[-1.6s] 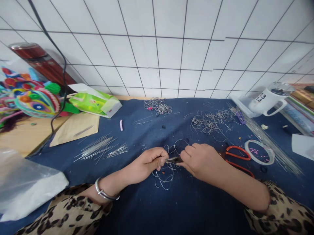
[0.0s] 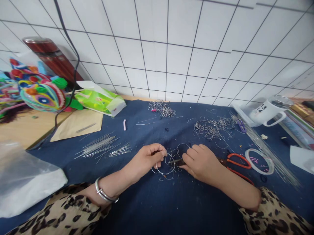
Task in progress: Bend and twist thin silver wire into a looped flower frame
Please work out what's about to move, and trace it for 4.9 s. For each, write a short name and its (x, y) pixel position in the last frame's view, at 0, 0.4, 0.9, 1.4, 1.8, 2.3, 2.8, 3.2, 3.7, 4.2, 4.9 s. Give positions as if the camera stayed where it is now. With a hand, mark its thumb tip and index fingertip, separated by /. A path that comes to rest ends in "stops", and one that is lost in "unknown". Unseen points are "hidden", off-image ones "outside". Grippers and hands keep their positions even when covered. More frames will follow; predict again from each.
yellow-handled pliers: (183, 162) (181, 159) (183, 158) (185, 153) (185, 153) (185, 153) (184, 156) (184, 155) (184, 156) (184, 156) (184, 158)
right hand: (183, 164)/(188, 160) (183, 163)/(189, 159) (182, 163)/(188, 162) (183, 158)/(190, 159) (183, 159)/(191, 162) (184, 158)/(192, 160) (186, 160)/(188, 152) (184, 161)/(190, 159) (184, 161)/(191, 160) (183, 162)/(191, 162) (182, 163)/(194, 167)

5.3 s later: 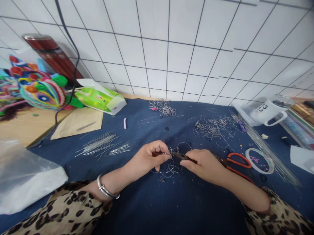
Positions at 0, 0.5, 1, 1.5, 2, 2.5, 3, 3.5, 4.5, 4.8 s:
right hand: (182, 162)/(193, 167) (181, 163)/(192, 167) (180, 163)/(190, 166) (181, 164)/(189, 165) (181, 160)/(182, 154) (181, 161)/(185, 153) (182, 159)/(187, 153) (182, 159)/(187, 154) (181, 158)/(189, 158) (182, 158)/(189, 158)

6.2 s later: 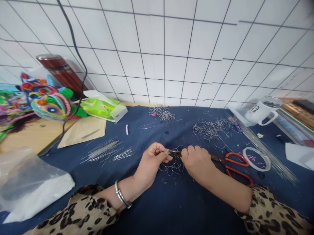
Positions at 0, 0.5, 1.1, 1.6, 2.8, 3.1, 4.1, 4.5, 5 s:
yellow-handled pliers: (179, 154) (182, 157) (183, 162) (183, 164) (184, 160) stops
left hand: (169, 151)/(166, 151) (171, 154)/(169, 153) (171, 157)/(171, 154) (170, 156)/(171, 158) stops
right hand: (186, 154)/(188, 158) (182, 161)/(188, 162) (182, 169)/(190, 176) (180, 169)/(188, 178) (184, 165)/(190, 165) stops

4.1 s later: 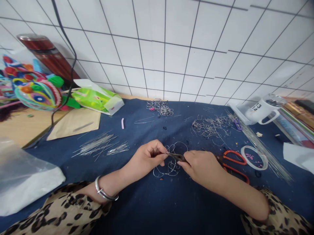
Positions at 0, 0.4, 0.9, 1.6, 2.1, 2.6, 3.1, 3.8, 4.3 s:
yellow-handled pliers: (182, 158) (181, 158) (180, 158) (179, 158) (179, 158) (196, 144) (199, 141) (188, 147) (181, 152)
right hand: (181, 162)/(188, 163) (180, 163)/(187, 164) (181, 162)/(188, 162) (180, 162)/(187, 162) (180, 162)/(186, 162) (196, 139)/(185, 144) (195, 140)/(191, 145) (185, 151)/(188, 152) (182, 157)/(189, 155)

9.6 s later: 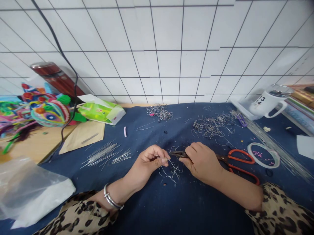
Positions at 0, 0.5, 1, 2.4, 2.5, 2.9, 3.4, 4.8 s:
looped silver wire flower frame: (172, 166) (171, 165) (171, 164) (171, 165) (172, 164) (171, 164) (172, 166) (175, 175)
yellow-handled pliers: (183, 154) (182, 154) (180, 157) (181, 155) (181, 154) (180, 154) (179, 155) (184, 162)
left hand: (167, 158)/(164, 160) (167, 158)/(164, 156) (167, 156)/(162, 155) (167, 155)/(166, 154) (168, 155)/(167, 154) (166, 154)/(166, 154) (165, 156)/(162, 157) (156, 163)/(162, 168)
right hand: (181, 159)/(189, 157) (182, 159)/(189, 156) (182, 160)/(190, 157) (183, 157)/(190, 157) (183, 156)/(190, 156) (181, 157)/(189, 156) (180, 159)/(189, 158) (186, 168)/(196, 167)

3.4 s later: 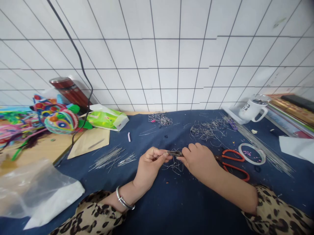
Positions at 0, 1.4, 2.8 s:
yellow-handled pliers: (179, 153) (184, 158) (185, 158)
left hand: (167, 154)/(165, 155) (161, 158)/(166, 162) (169, 159)/(173, 160)
right hand: (180, 157)/(188, 156) (185, 163)/(193, 162) (187, 161)/(193, 155)

